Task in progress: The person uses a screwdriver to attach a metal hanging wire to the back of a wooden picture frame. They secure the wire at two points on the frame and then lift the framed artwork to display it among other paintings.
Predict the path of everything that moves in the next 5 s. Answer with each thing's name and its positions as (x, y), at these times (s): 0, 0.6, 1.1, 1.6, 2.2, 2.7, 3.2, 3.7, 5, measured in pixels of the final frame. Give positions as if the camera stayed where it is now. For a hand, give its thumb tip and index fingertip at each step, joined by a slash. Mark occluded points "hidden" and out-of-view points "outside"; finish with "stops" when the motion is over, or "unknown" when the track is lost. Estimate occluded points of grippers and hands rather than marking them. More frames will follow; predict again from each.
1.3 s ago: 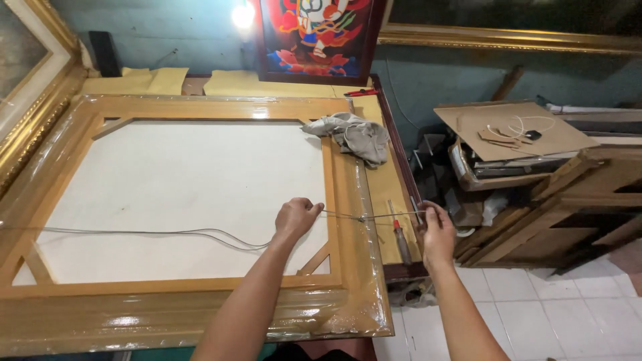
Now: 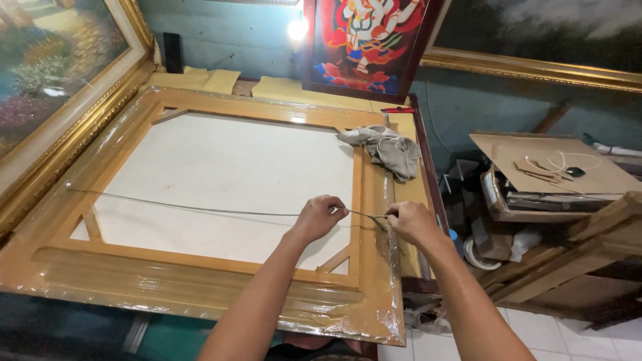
metal hanging wire: (226, 211) (217, 192) (216, 203) (221, 207) (224, 206) (233, 218) (243, 285) (216, 289) (196, 288)
grey cloth rag: (386, 149) (386, 149) (386, 149) (386, 149) (386, 149) (389, 149) (356, 181) (257, 280) (406, 237)
left hand: (345, 213)/(345, 211) (352, 206)/(353, 203) (365, 210)/(360, 206) (370, 210)/(367, 202) (369, 216)/(366, 217) (327, 215)/(315, 223) (259, 312)/(247, 282) (242, 339)/(241, 291) (182, 314)/(194, 294)
right hand: (390, 217)/(386, 215) (361, 209)/(360, 204) (368, 212)/(361, 205) (375, 215)/(384, 190) (396, 212)/(404, 200) (382, 182)/(392, 175) (349, 192)/(359, 176) (292, 289)/(286, 273) (410, 254)/(424, 255)

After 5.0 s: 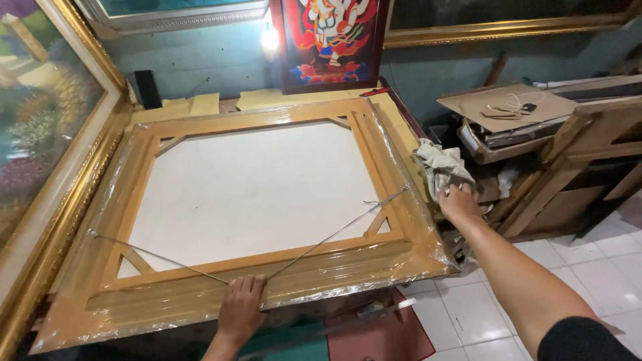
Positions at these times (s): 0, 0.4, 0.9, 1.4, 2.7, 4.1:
framed horse painting: (253, 191) (253, 191) (241, 151) (226, 51) (241, 8) (241, 11)
metal hanging wire: (263, 280) (266, 277) (235, 186) hidden hidden hidden
grey cloth rag: (441, 167) (453, 192) (453, 192) (453, 192) hidden hidden
left hand: (257, 309)/(264, 284) (263, 310)/(265, 280) (235, 232)/(235, 191) outside outside outside
right hand: (441, 190)/(450, 189) (350, 307)/(331, 256) (351, 220)/(336, 192) outside outside outside

